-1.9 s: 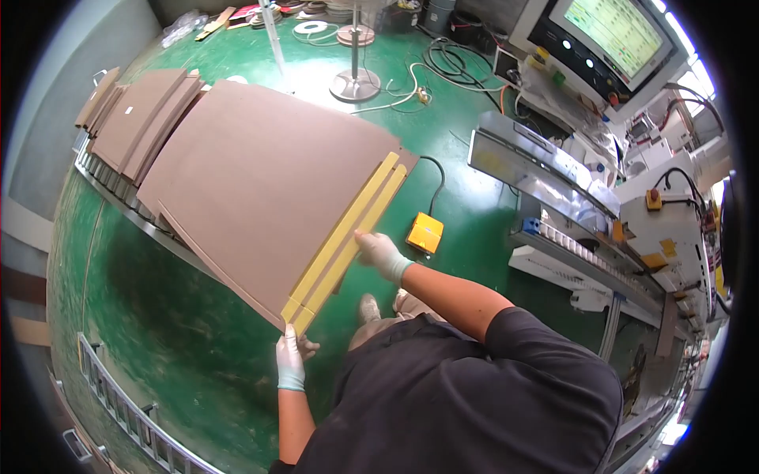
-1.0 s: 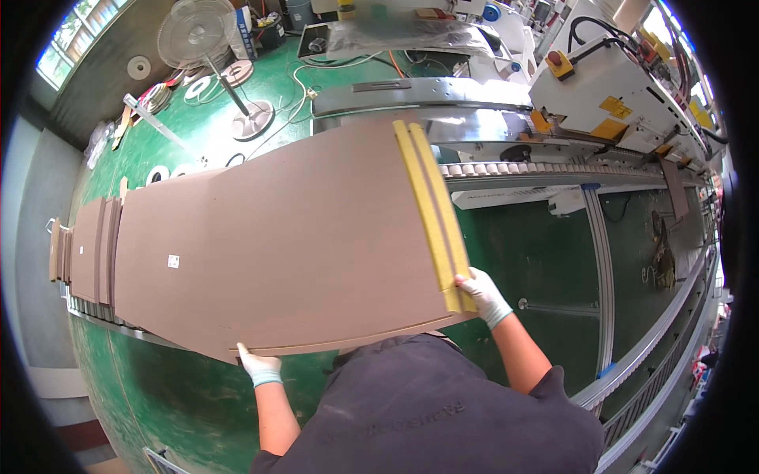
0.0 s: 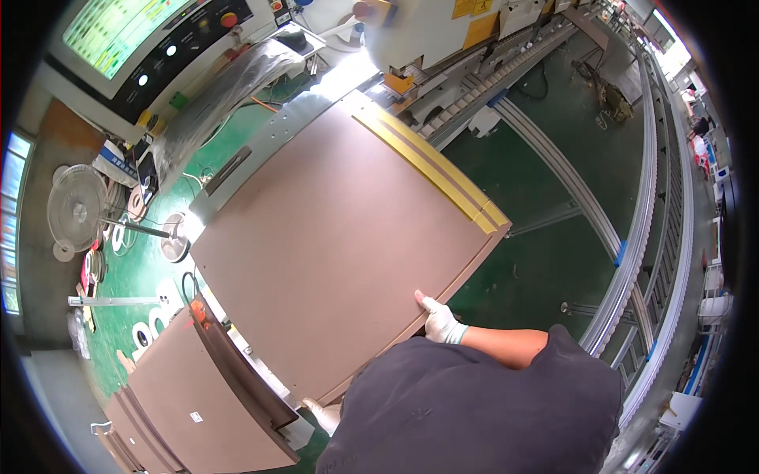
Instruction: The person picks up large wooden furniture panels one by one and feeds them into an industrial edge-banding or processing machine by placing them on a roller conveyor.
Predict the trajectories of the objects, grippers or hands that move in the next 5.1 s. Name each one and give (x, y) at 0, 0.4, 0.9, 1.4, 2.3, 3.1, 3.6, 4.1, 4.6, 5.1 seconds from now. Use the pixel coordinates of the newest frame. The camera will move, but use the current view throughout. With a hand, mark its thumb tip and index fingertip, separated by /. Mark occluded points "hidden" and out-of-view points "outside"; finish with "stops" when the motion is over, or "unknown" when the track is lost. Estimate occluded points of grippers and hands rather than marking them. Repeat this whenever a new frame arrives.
brown panel with yellow strips: (338, 243) (443, 168) (457, 164) (456, 140) (599, 56) stops
brown square panel with white label: (196, 415) (196, 415) (196, 415) (196, 415) (200, 432) (218, 402) (255, 358) (322, 277) (407, 195) (468, 154)
left hand: (302, 400)/(307, 393) (356, 364)/(388, 372) (405, 324)/(416, 329) (329, 422)/(340, 427) (309, 456)/(321, 451) (283, 444)/(289, 430) (283, 428)/(290, 417) (335, 390)/(349, 380) (393, 349)/(405, 357) (434, 295)/(436, 314)
right hand: (417, 301)/(407, 296) (463, 242)/(453, 247) (514, 190)/(499, 193) (508, 195)/(491, 196) (288, 410)/(292, 406) (330, 363)/(328, 352) (393, 322)/(394, 311) (412, 313)/(407, 315) (481, 241)/(462, 245) (529, 190)/(510, 187)

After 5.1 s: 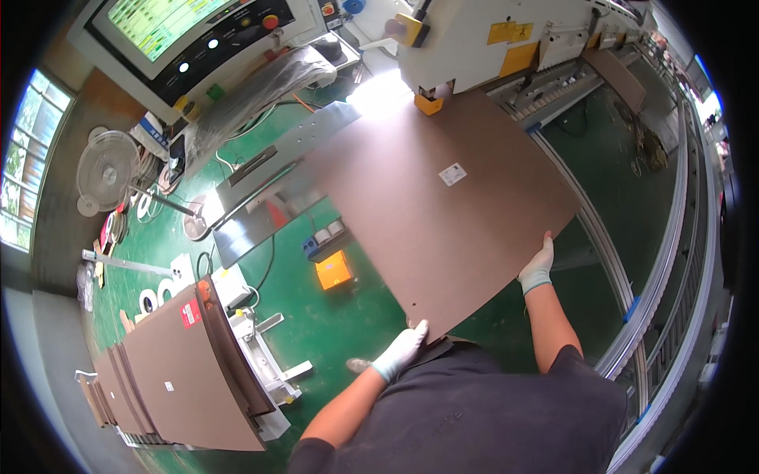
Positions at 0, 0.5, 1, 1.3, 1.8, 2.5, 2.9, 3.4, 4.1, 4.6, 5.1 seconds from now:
brown square panel with white label: (448, 190) (501, 161) (638, 83) stops
large brown panel with red sticker: (173, 383) (173, 383) (190, 377) (190, 381) (195, 392) (234, 366) (259, 350) (284, 310) (376, 245) (437, 217) (490, 204)
left hand: (427, 322)/(427, 340) (276, 362)/(273, 358) (249, 437)/(258, 445) (253, 437)/(269, 438) (294, 429)/(312, 430) (234, 455)/(242, 445) (231, 452)/(238, 442) (231, 428)/(238, 417) (289, 409)/(308, 414) (345, 385)/(374, 379) (349, 366)/(369, 362)
right hand: (544, 231)/(526, 225) (529, 241)/(509, 239) (416, 261)/(414, 276) (296, 394)/(303, 392) (268, 395)/(274, 398) (318, 342)/(322, 337) (377, 326)/(385, 326) (468, 319)/(458, 315) (498, 282)/(488, 279) (559, 234)/(539, 225) (484, 283)/(467, 282)

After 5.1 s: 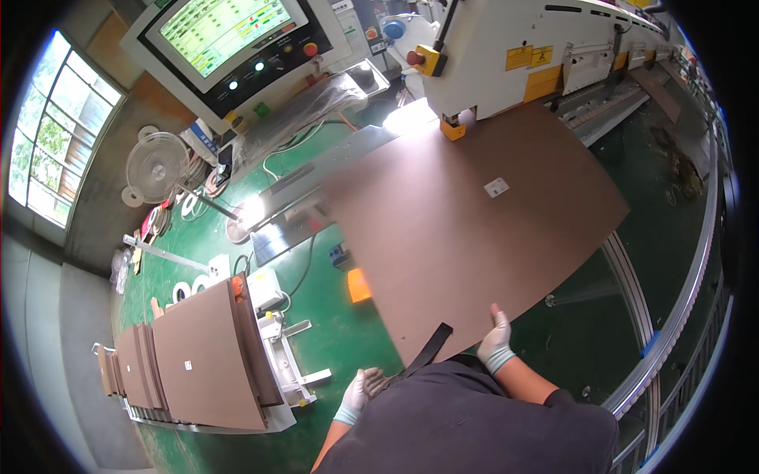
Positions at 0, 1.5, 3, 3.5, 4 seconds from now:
large brown panel with red sticker: (474, 219) (664, 103) stops
large brown panel with white label: (196, 361) (184, 389) (236, 362) (253, 341) (307, 307)
left hand: (358, 370)/(378, 370) (282, 447)/(290, 444) (239, 422)/(249, 414) (235, 420)/(237, 413) (248, 405)/(253, 398)
right hand: (495, 304)/(480, 302) (317, 393)/(323, 398) (395, 343)/(405, 345) (447, 326)/(446, 324) (406, 358)/(400, 352)

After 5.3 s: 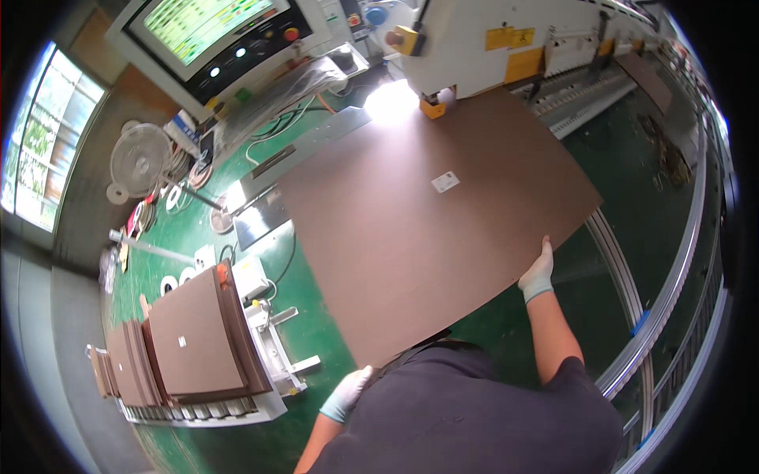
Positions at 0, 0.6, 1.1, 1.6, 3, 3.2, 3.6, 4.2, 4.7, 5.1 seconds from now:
large brown panel with white label: (427, 213) (502, 164) (633, 78) stops
brown drilled panel with white label: (190, 339) (190, 339) (193, 347) (194, 353) (244, 326) (242, 323) (300, 261) (384, 183) (405, 150) (421, 152)
left hand: (368, 368)/(376, 369) (303, 413)/(309, 418) (245, 375)/(259, 377) (266, 394)/(277, 399) (225, 398)/(232, 390) (212, 390)/(227, 387) (231, 354)/(244, 353) (294, 316)/(309, 315) (354, 280)/(367, 292) (280, 352)/(289, 350)
right hand: (545, 236)/(528, 231) (525, 251)/(505, 245) (437, 287)/(418, 297) (315, 360)/(317, 365) (377, 317)/(381, 318) (402, 309)/(402, 313) (366, 305)/(359, 315) (464, 244)/(458, 248) (500, 220)/(479, 214) (483, 224)/(464, 219)

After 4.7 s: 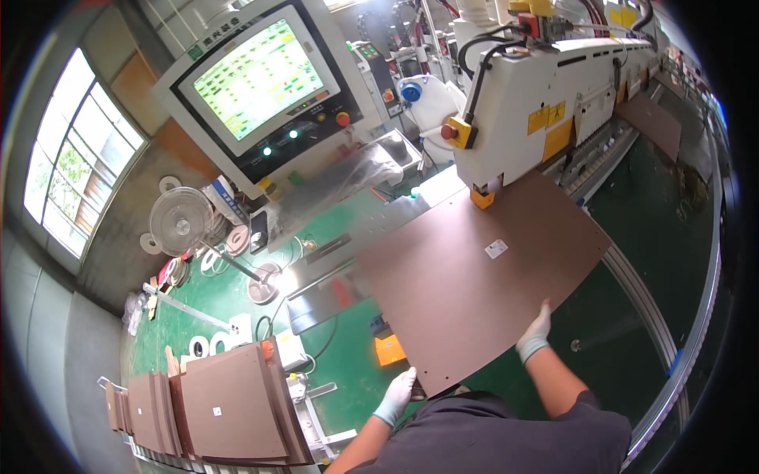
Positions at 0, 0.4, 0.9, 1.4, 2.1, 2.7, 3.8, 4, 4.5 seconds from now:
brown drilled panel with white label: (484, 263) (493, 262) (429, 342) stops
brown drilled panel with white label: (225, 405) (225, 405) (238, 410) (236, 416) (230, 414) (247, 441) (307, 394) (327, 381) (403, 322)
left hand: (411, 367)/(422, 377) (326, 429)/(335, 427) (291, 452)/(304, 459) (298, 453)/(294, 464) (277, 463)/(284, 464) outside (264, 458)/(270, 450) (267, 441)/(273, 434) (320, 422)/(331, 412)
right hand: (548, 300)/(527, 295) (533, 307)/(514, 303) (432, 361)/(430, 367) (374, 427)/(378, 426) (381, 431)/(385, 428) (342, 468)/(340, 454) (425, 382)/(427, 384) (493, 356)/(480, 356) (468, 355)/(458, 357)

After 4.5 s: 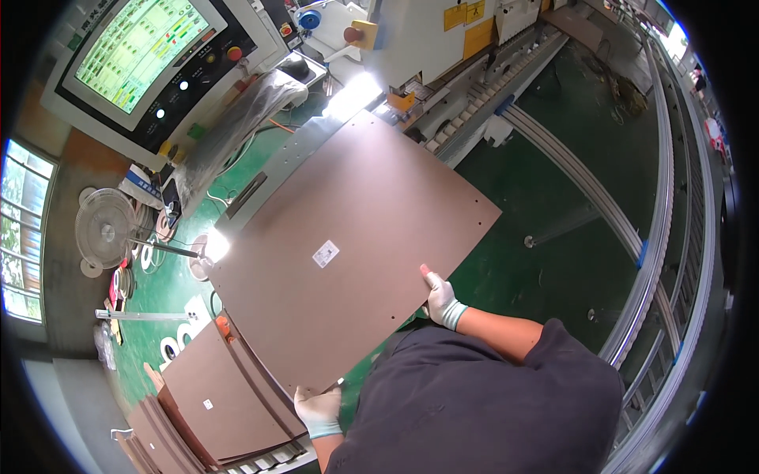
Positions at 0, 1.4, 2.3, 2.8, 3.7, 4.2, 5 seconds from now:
brown drilled panel with white label: (344, 249) (436, 163) (285, 409) stops
brown drilled panel with white label: (213, 401) (213, 401) (214, 417) (213, 407) (244, 430) (224, 419) (268, 376)
left hand: (299, 385)/(305, 370) (323, 442)/(333, 443) (293, 428)/(296, 435) (293, 440)/(298, 439) (332, 460)/(341, 445) (301, 445)/(317, 431) (291, 442)/(280, 438)
right hand: (425, 268)/(414, 273) (495, 190)/(483, 192) (360, 315)/(364, 320) (340, 356)/(343, 356) (319, 394)/(327, 394) (287, 399)/(289, 394) (339, 353)/(341, 333)

